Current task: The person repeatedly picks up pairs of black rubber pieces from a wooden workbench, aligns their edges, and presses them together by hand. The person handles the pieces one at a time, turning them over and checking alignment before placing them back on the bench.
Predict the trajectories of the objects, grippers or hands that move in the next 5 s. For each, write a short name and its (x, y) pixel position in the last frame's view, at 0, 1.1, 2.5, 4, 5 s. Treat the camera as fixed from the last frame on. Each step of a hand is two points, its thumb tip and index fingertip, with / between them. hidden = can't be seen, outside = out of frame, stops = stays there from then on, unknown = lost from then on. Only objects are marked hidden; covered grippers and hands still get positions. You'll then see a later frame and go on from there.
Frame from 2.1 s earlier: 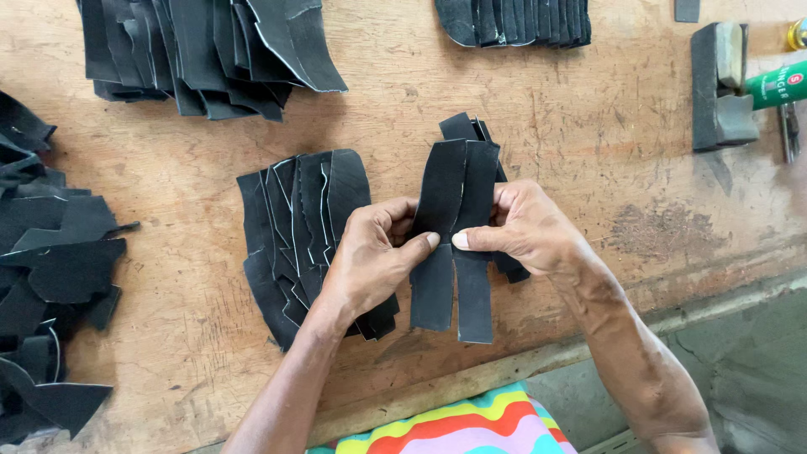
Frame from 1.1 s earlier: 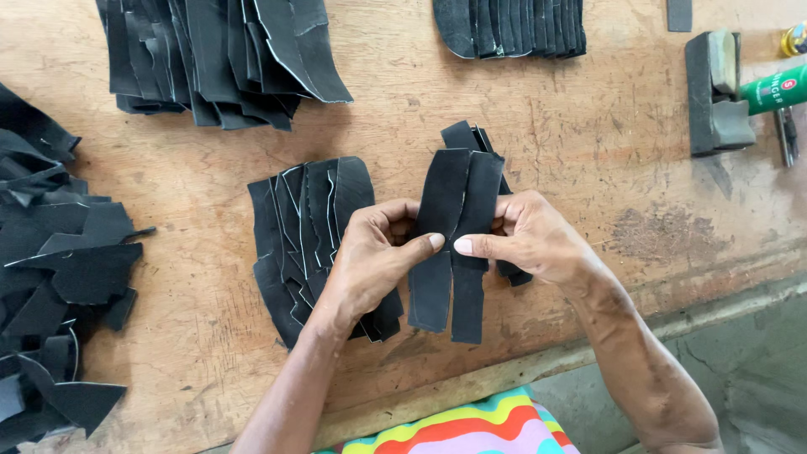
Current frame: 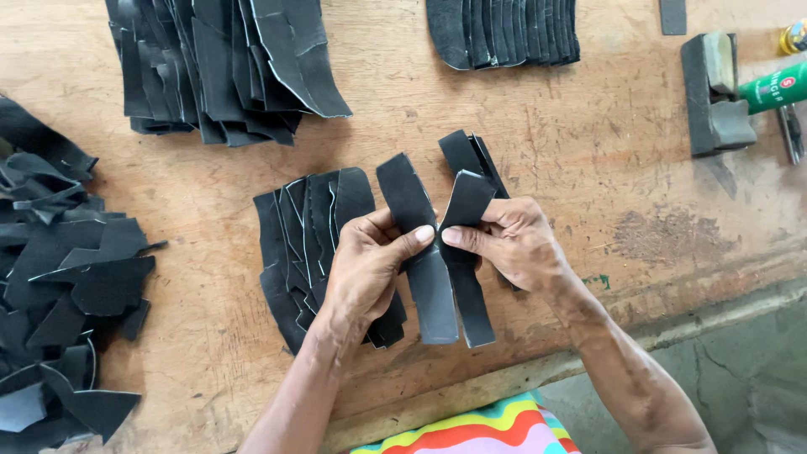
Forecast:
joined pair of black rubber strips: (441, 252) (444, 249) (443, 248) (441, 259) (450, 266)
left hand: (430, 232)/(433, 216) (436, 238)/(435, 215) (438, 232)/(435, 211) (437, 231)/(434, 209) (446, 237)/(440, 194)
right hand: (450, 237)/(444, 231) (454, 239)/(442, 230) (455, 228)/(441, 209) (454, 235)/(446, 229) (457, 230)/(446, 209)

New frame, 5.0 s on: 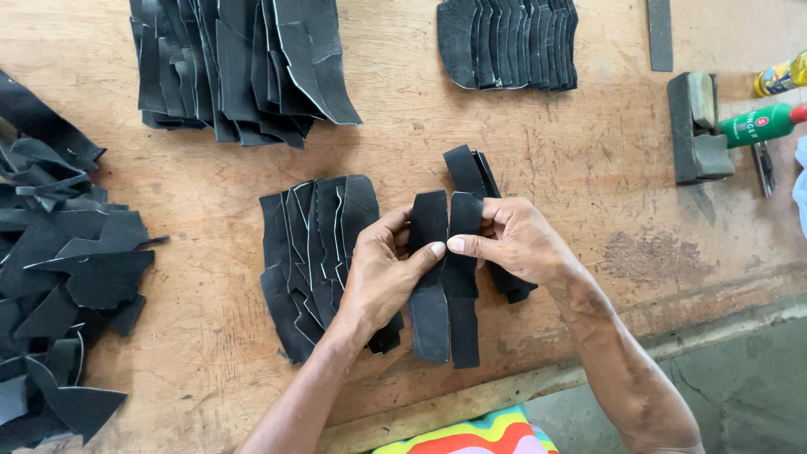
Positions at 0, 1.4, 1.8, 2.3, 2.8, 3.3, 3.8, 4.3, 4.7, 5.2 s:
joined pair of black rubber strips: (445, 277) (445, 284) (442, 285) (445, 291) (444, 293) (443, 296) stops
left hand: (443, 249)/(438, 206) (440, 246)/(444, 218) (439, 243)/(440, 213) (441, 245)/(443, 220) (439, 246)/(442, 223) (440, 253)/(445, 231) (440, 250)/(441, 220) stops
right hand: (453, 242)/(443, 221) (464, 240)/(458, 232) (458, 244)/(451, 238) (457, 243)/(446, 224) (454, 243)/(443, 226) (455, 252)/(453, 249) (457, 244)/(455, 236) (453, 244)/(453, 232) (456, 249)/(457, 231) (454, 251)/(459, 235)

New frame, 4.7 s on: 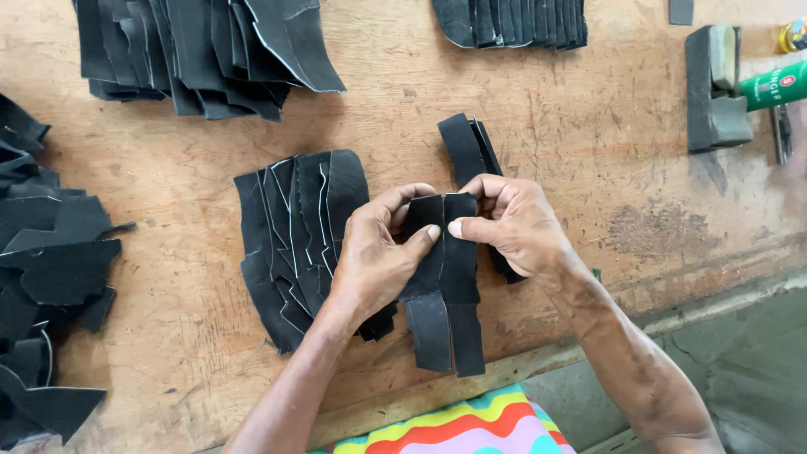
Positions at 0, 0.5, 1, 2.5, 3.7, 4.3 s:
left hand: (434, 231)/(434, 195) (434, 230)/(434, 195) (434, 234)/(433, 204) (435, 228)/(444, 218) (426, 211)/(435, 210) (428, 214)/(434, 210)
right hand: (452, 225)/(453, 207) (450, 227)/(455, 211) (447, 233)/(445, 213) (454, 222)/(448, 209) (442, 206)/(439, 196) (441, 207)/(437, 199)

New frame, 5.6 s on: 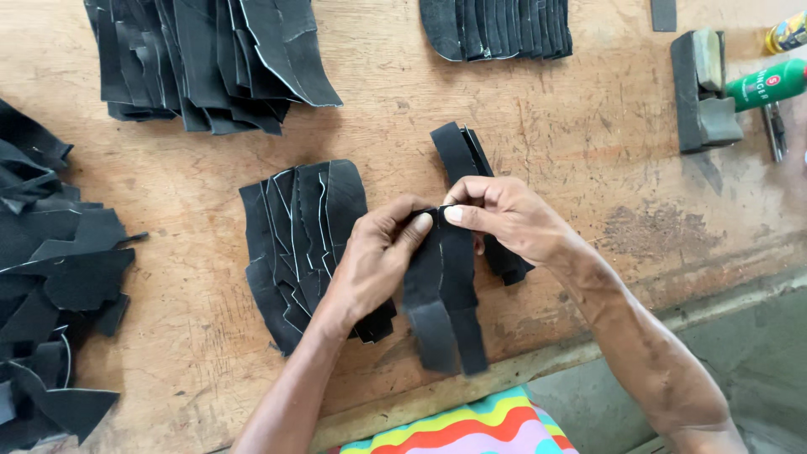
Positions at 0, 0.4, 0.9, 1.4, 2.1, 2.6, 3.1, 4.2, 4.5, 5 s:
joined pair of black rubber strips: (441, 286) (436, 277) (443, 276) (434, 223) (462, 243) (444, 238) (440, 232) stops
left hand: (431, 218)/(439, 215) (428, 232)/(433, 205) (431, 234)/(434, 209) (403, 211)/(388, 189) (434, 255)/(441, 211) (423, 230)/(432, 207) (426, 230)/(426, 211) (426, 223)/(419, 201) (430, 227)/(422, 203) (428, 229)/(416, 207)
right hand: (449, 211)/(444, 218) (451, 211)/(453, 227) (442, 226)/(460, 234) (480, 259)/(458, 203) (478, 223)/(480, 166) (459, 240)/(453, 236) (451, 227)/(446, 211) (454, 227)/(446, 211) (453, 227)/(443, 215) (451, 226)/(440, 216)

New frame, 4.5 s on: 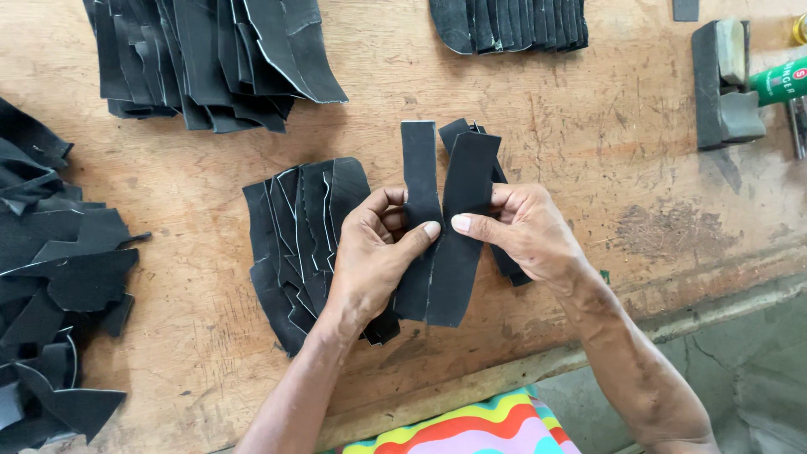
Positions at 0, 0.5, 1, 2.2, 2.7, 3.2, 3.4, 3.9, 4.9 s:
left hand: (437, 225)/(429, 200) (435, 227)/(423, 204) (432, 222)/(424, 202) (425, 233)/(422, 217) (429, 233)/(425, 208) (434, 231)/(443, 205) (441, 238)/(444, 214) (437, 227)/(439, 211) (432, 225)/(427, 196)
right hand: (460, 224)/(450, 212) (458, 223)/(447, 213) (452, 217)/(444, 206) (449, 232)/(445, 229) (450, 233)/(445, 229) (462, 240)/(456, 237) (466, 241)/(460, 232) (456, 231)/(452, 219) (455, 231)/(451, 221)

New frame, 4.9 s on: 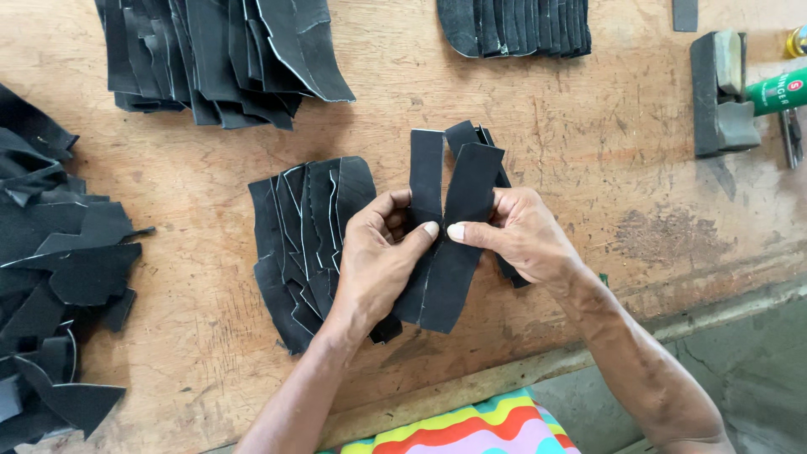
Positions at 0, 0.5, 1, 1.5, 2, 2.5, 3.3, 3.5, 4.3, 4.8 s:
joined pair of black rubber strips: (444, 232) (446, 232) (454, 235) (458, 244) (450, 245) (450, 244) (459, 252) stops
left hand: (434, 225)/(429, 197) (439, 223)/(432, 200) (437, 231)/(438, 204) (448, 246)/(440, 216) (442, 248)/(438, 219) (444, 248)/(444, 214) (443, 239)/(448, 211) (454, 247)/(457, 228) (449, 238)/(449, 209) (450, 236)/(446, 206)
right hand: (456, 233)/(452, 223) (454, 228)/(450, 212) (475, 228)/(459, 217) (476, 253)/(472, 247) (459, 247)/(461, 246) (461, 249)/(468, 247) (475, 248)/(474, 237) (475, 252)/(468, 243) (471, 243)/(467, 240) (473, 242)/(468, 235)

